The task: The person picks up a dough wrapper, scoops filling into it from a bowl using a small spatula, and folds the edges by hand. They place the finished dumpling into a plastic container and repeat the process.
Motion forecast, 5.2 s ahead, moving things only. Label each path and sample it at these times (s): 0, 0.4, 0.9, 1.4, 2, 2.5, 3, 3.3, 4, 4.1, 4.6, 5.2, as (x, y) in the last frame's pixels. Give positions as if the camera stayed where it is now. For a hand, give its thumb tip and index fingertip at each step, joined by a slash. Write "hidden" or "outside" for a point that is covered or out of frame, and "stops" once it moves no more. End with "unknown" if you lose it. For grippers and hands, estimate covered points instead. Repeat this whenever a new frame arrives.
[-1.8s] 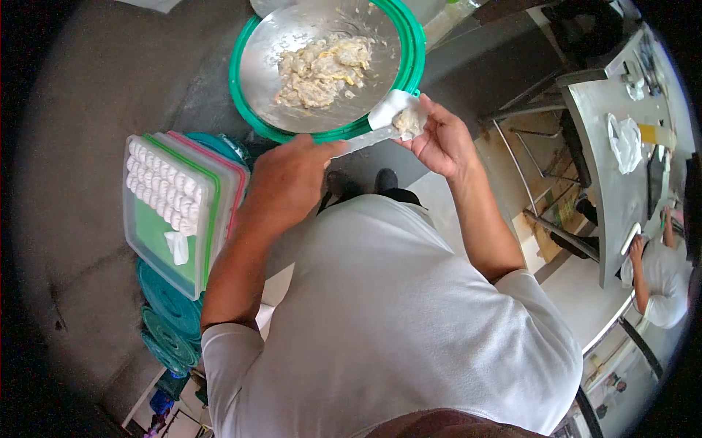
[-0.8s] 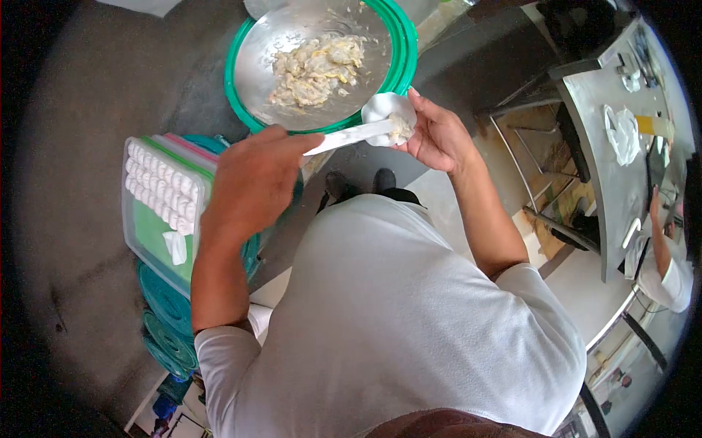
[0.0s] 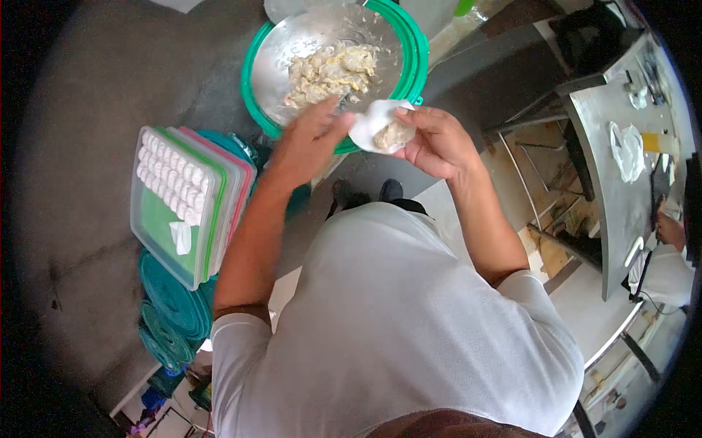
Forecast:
white dumpling wrapper: (383, 127) (348, 127) (274, 218) (194, 299) (187, 320) (200, 323) (220, 309) (216, 300) (214, 298) (214, 302) (217, 302) (234, 286)
left hand: (346, 121)/(346, 108) (318, 131)/(328, 119) (309, 233)/(271, 180) (209, 309)/(180, 285) (198, 327)/(176, 309) (218, 336)/(196, 309) (245, 318)/(219, 292) (234, 309)/(212, 284) (224, 304)/(204, 287) (226, 306)/(209, 292) (228, 308)/(210, 290) (229, 280)/(212, 270)
right hand: (402, 103)/(383, 103) (367, 153)/(367, 105) (310, 232)/(299, 175) (220, 311)/(202, 276) (200, 318)/(190, 311) (217, 322)/(205, 319) (235, 310)/(225, 307) (232, 303)/(225, 298) (231, 303)/(224, 298) (224, 308)/(218, 303) (224, 305)/(218, 296) (241, 285)/(234, 274)

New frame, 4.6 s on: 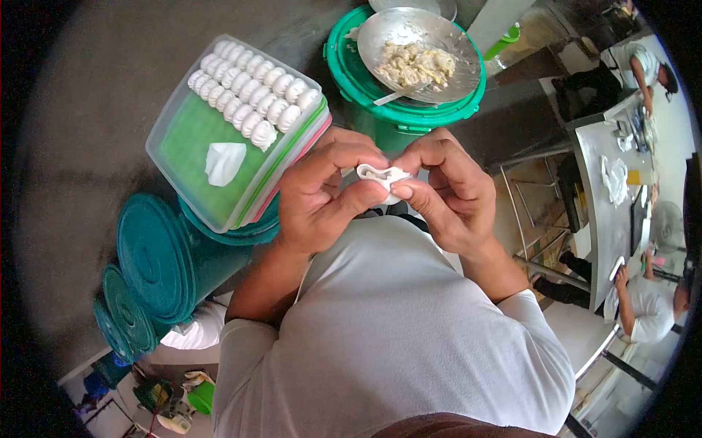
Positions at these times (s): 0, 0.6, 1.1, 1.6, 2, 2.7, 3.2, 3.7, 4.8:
white dumpling wrapper: (383, 181) (414, 161) (418, 145) (347, 132) (303, 142) (270, 136) (278, 136) (218, 120) (269, 143)
left hand: (392, 193)/(381, 161) (412, 153)/(404, 132) (395, 106)/(422, 113) (350, 137)/(339, 102) (294, 152)/(287, 117) (264, 142)/(249, 118) (282, 137)/(259, 112) (220, 121)/(199, 102) (271, 155)/(257, 133)
right hand: (400, 180)/(404, 164) (431, 159)/(432, 142) (445, 134)/(439, 118) (358, 114)/(368, 126) (301, 113)/(298, 130) (269, 104)/(281, 126) (269, 109)/(284, 122) (209, 94)/(232, 97) (260, 111)/(232, 86)

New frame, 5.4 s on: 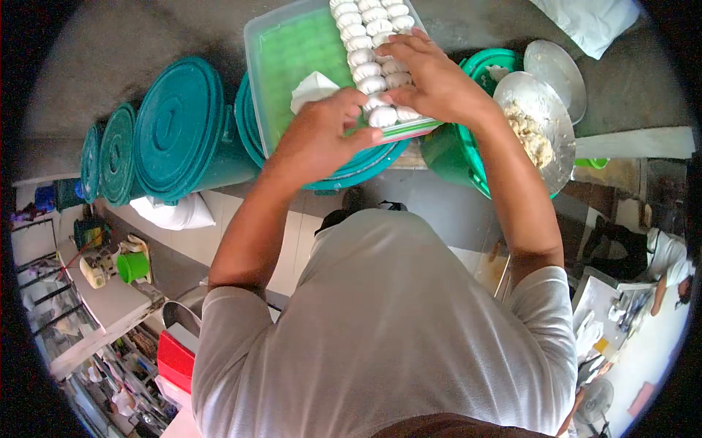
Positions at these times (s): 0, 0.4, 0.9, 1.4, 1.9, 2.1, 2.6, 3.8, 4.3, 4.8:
small metal spatula: (498, 157) (498, 157) (498, 157) (498, 157) (498, 157) (498, 157) (498, 157) (533, 144) (529, 158) (526, 172)
white dumpling wrapper: (313, 91) (313, 91) (311, 83) (397, 165) (510, 221) (514, 223) (522, 204) (544, 235) (536, 215) (536, 210)
left hand: (374, 128)/(364, 107) (295, 70)/(297, 59) (319, 75)/(319, 59) (397, 175)/(404, 157) (511, 227)/(516, 212) (512, 219)/(520, 207) (493, 133)/(464, 99) (525, 143)/(529, 140) (518, 151)/(524, 151) (518, 166)/(521, 167)
right hand: (392, 89)/(383, 50) (378, 108)/(367, 58) (334, 83)/(350, 53) (423, 174)/(426, 157) (517, 227)/(520, 213) (521, 230)/(525, 214) (530, 205)/(521, 186) (561, 240)/(554, 227) (557, 217)/(545, 205) (558, 210)/(547, 198)

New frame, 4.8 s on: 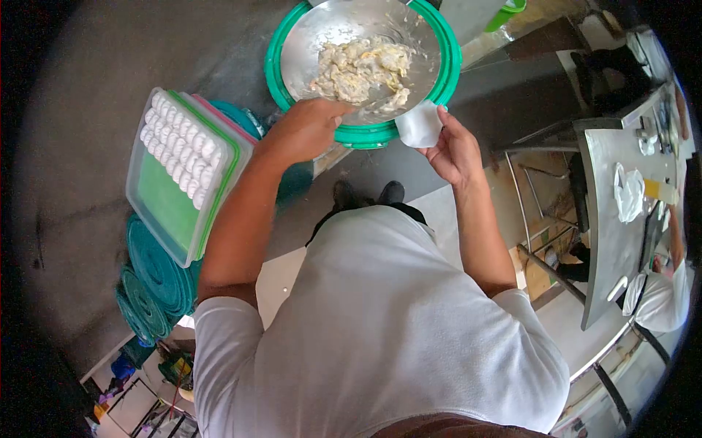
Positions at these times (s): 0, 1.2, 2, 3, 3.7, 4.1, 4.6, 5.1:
small metal spatula: (361, 107) (363, 105) (384, 133) (355, 90) (325, 98) (365, 101) (369, 108) (333, 117)
white dumpling wrapper: (419, 126) (425, 118) (420, 121) (424, 107) (406, 93) (401, 97) (402, 101) (402, 111)
left hand: (334, 117)/(349, 109) (328, 125)/(341, 113) (342, 151)/(358, 135) (312, 131)/(323, 112) (301, 127)/(311, 107) (325, 128)/(339, 110) (330, 129)/(343, 117) (363, 112)/(358, 98)
right hand: (444, 106)/(422, 103) (444, 102)/(426, 99) (442, 102)/(422, 98) (460, 92)/(432, 83) (437, 72)/(410, 68) (428, 69)/(402, 66) (427, 76)/(402, 78) (419, 91)/(400, 89)

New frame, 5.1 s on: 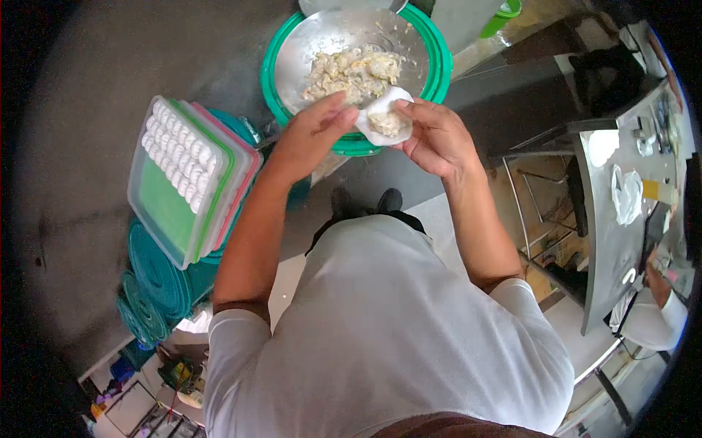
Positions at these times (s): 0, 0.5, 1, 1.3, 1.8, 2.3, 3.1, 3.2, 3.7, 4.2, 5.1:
small metal spatula: (325, 121) (300, 127) (279, 133) stops
white dumpling wrapper: (385, 118) (316, 134) (186, 250) (169, 266) (173, 286) (212, 256) (198, 275) (198, 277) (196, 278) (195, 279) (187, 280)
left hand: (349, 120)/(346, 106) (309, 171)/(306, 129) (204, 259)/(185, 232) (173, 276)/(162, 254) (186, 294)/(163, 275) (222, 263)/(204, 242) (204, 284)/(187, 264) (207, 285)/(189, 266) (204, 291)/(187, 273) (192, 286)/(180, 269) (181, 284)/(172, 273)
right hand: (401, 97)/(384, 96) (342, 166)/(341, 117) (197, 259)/(182, 216) (184, 272)/(171, 252) (177, 291)/(167, 285) (224, 254)/(218, 246) (213, 278)/(202, 273) (203, 282)/(195, 274) (210, 280)/(194, 278) (205, 286)/(193, 278) (187, 285)/(183, 275)

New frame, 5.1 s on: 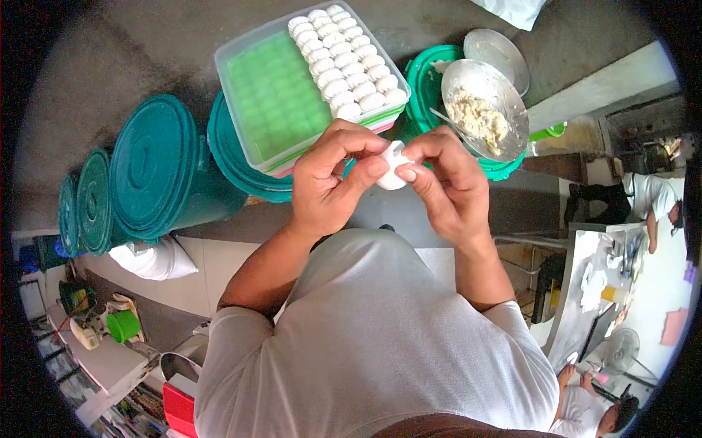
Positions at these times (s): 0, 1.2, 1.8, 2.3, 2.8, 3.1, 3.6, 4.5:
white dumpling wrapper: (393, 165) (354, 143) (282, 65) (279, 35) stops
left hand: (384, 165)/(378, 145) (351, 146)/(354, 116) (283, 69)/(276, 49) (280, 32)/(278, 20) (283, 35)/(281, 20) (280, 31)/(279, 18) (275, 35)/(267, 20) (418, 225)/(423, 217)
right hand: (399, 170)/(408, 157) (367, 126)/(372, 140) (380, 123)/(369, 125) (397, 169)/(397, 170) (392, 176)/(393, 178) (393, 178)/(395, 181) (390, 183)/(392, 184) (504, 218)/(498, 217)

